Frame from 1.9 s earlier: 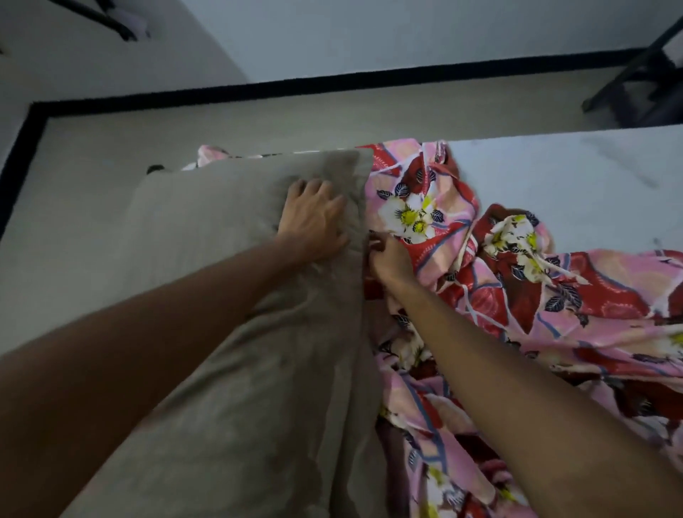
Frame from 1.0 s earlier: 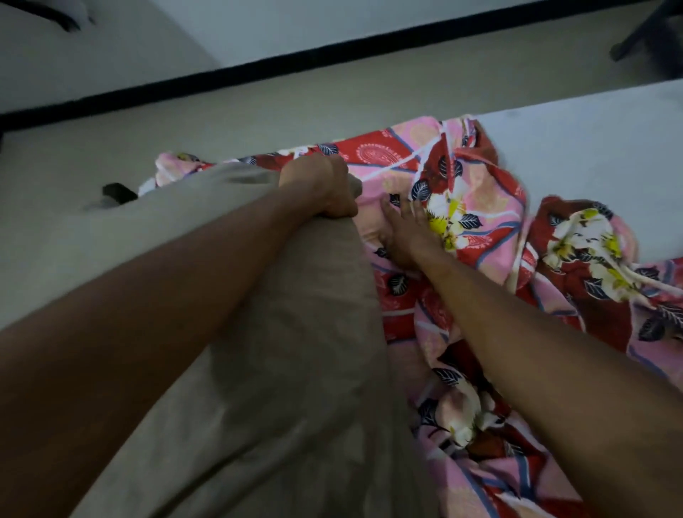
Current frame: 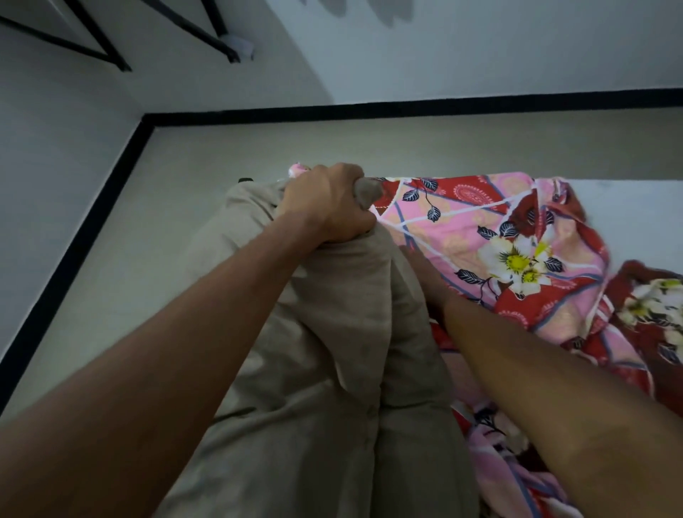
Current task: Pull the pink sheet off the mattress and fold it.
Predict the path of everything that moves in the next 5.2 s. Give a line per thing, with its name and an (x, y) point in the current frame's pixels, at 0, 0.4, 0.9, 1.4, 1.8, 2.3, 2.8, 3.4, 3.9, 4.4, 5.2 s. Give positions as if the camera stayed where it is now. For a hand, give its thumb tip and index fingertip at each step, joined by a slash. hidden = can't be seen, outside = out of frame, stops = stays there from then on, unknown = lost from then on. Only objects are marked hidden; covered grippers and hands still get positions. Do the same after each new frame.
pink floral sheet: (518, 299) (540, 332) (588, 389) (660, 418) (572, 382) (658, 406) outside outside outside outside hidden
olive-grey pillow: (299, 363) (276, 372) (270, 368) (284, 356) (292, 348) (273, 332) (273, 354) stops
left hand: (372, 207)/(356, 199) (359, 218)/(341, 205) (391, 228)/(360, 212) (417, 223)/(399, 214) (429, 232)/(419, 217) (433, 225)/(420, 208) (564, 351)/(520, 320) outside (575, 463)/(573, 456) outside/(613, 484) outside
right hand: (387, 262)/(389, 252) (401, 289)/(409, 281) (611, 267)/(629, 263) (454, 280)/(462, 234) (451, 270)/(446, 262) outside outside/(646, 274) outside outside outside outside

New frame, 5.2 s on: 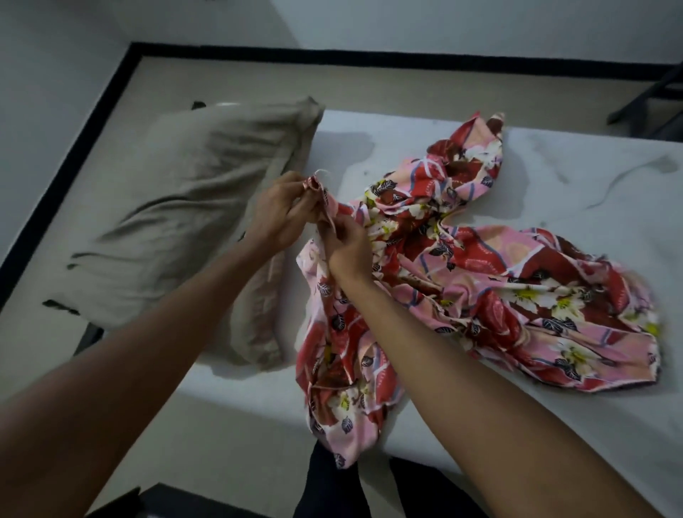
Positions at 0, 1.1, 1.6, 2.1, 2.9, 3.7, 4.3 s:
pink floral sheet: (427, 272) (373, 258) (354, 256) (349, 260) (353, 244) (341, 239) (359, 246)
left hand: (312, 186)/(313, 209) (218, 194)/(233, 202) (217, 203)/(230, 168) (181, 182)/(199, 184) (216, 191)/(229, 196) (151, 135)/(162, 141) (178, 137)/(204, 144)
right hand: (321, 220)/(326, 232) (280, 240)/(288, 252) (257, 222)/(236, 209) (289, 241)/(289, 224) (231, 189)/(243, 192) (336, 192)/(342, 197) (315, 208)/(325, 193)

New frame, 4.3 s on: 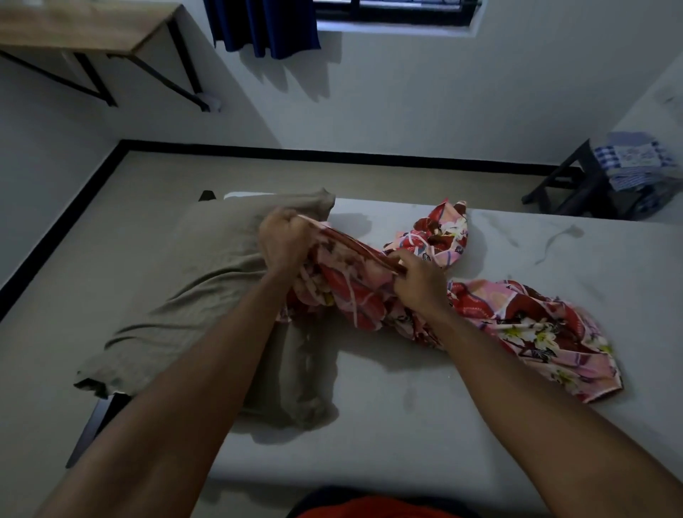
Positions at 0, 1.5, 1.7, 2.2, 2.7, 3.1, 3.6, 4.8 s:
pink floral sheet: (427, 294) (417, 287) (419, 290) (427, 288) (421, 286) (424, 295) (431, 277) (414, 288)
left hand: (298, 224)/(309, 228) (379, 252)/(364, 236) (352, 248)/(355, 243) (314, 237)/(317, 229) (289, 228)/(288, 227) (353, 284)/(347, 282) (373, 244)/(364, 237) (367, 279)/(372, 282)
right hand: (382, 270)/(386, 259) (365, 241)/(360, 231) (385, 257)/(378, 245) (447, 276)/(447, 255) (487, 296)/(489, 289) (448, 331)/(453, 344) (489, 275)/(486, 282) (383, 299)/(378, 293)

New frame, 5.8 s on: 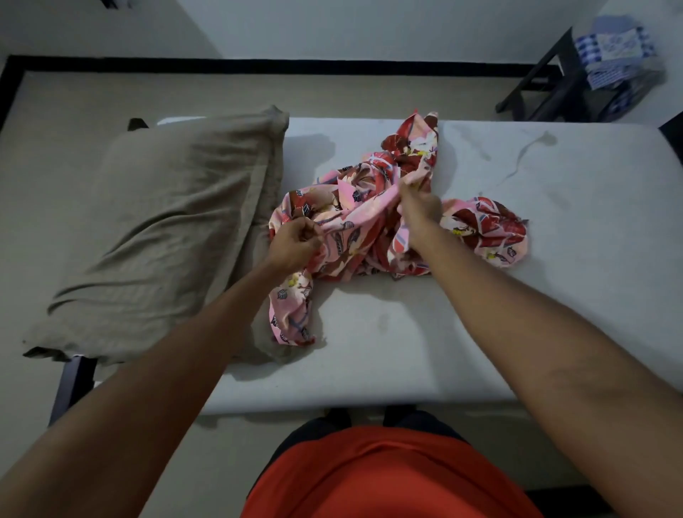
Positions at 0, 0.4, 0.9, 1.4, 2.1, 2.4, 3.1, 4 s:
left hand: (317, 241)/(321, 240) (354, 244)/(348, 227) (324, 271)/(314, 273) (324, 216)/(333, 214) (333, 240)/(328, 252) (350, 268)/(331, 264) (328, 271)/(330, 272) (353, 287)/(353, 282)
right hand: (399, 180)/(400, 198) (345, 227)/(346, 227) (446, 186)/(440, 189) (336, 259)/(345, 259) (359, 249)/(355, 255) (353, 238)/(350, 246) (372, 219)/(371, 232) (385, 277)/(378, 266)

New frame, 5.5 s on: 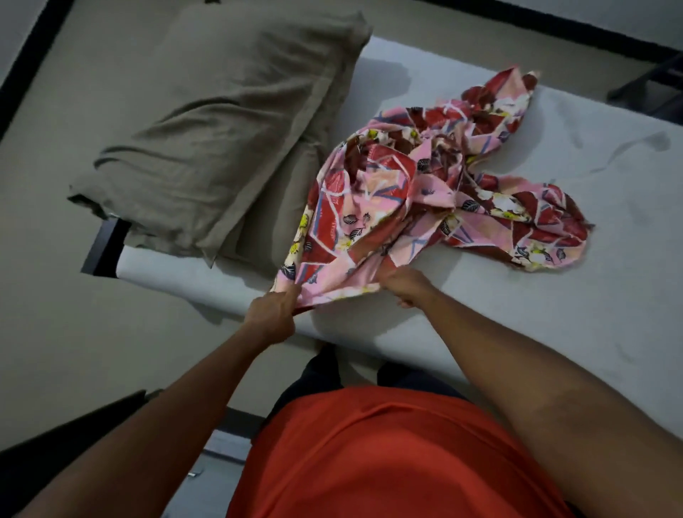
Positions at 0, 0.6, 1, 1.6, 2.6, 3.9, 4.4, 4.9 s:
pink floral sheet: (416, 192) (421, 194) (415, 185) (456, 199) (441, 216) (451, 215) (460, 220) (465, 214)
left hand: (289, 312)/(299, 283) (299, 317)/(295, 303) (319, 311)/(301, 308) (317, 292)/(300, 285) (306, 349)/(293, 348) (341, 320)/(321, 303) (376, 312)/(359, 298) (474, 274)/(467, 273)
right hand: (384, 285)/(386, 288) (460, 168)/(450, 147) (435, 164)/(431, 159) (571, 243)/(575, 254) (382, 301)/(373, 299) (607, 254)/(603, 246) (559, 289)/(569, 275) (577, 279)/(593, 269)

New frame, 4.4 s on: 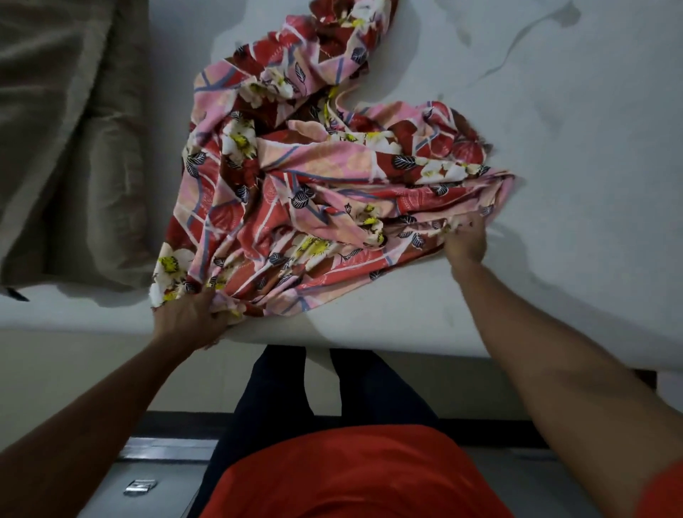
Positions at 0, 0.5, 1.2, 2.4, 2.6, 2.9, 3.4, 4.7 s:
pink floral sheet: (315, 176) (323, 168) (356, 152) (336, 193) (324, 198) (314, 194) (309, 201) (313, 205)
left hand: (228, 308)/(211, 294) (332, 241)/(326, 241) (378, 265)/(383, 236) (167, 347)/(162, 336) (178, 338)/(159, 326) (222, 290)/(215, 278) (266, 260)/(263, 232) (347, 300)/(353, 264)
right hand: (453, 234)/(465, 214) (479, 216)/(497, 201) (562, 216)/(561, 215) (335, 265)/(340, 244) (329, 270)/(337, 247) (310, 234)/(317, 216) (328, 270)/(325, 270) (395, 277)/(385, 264)

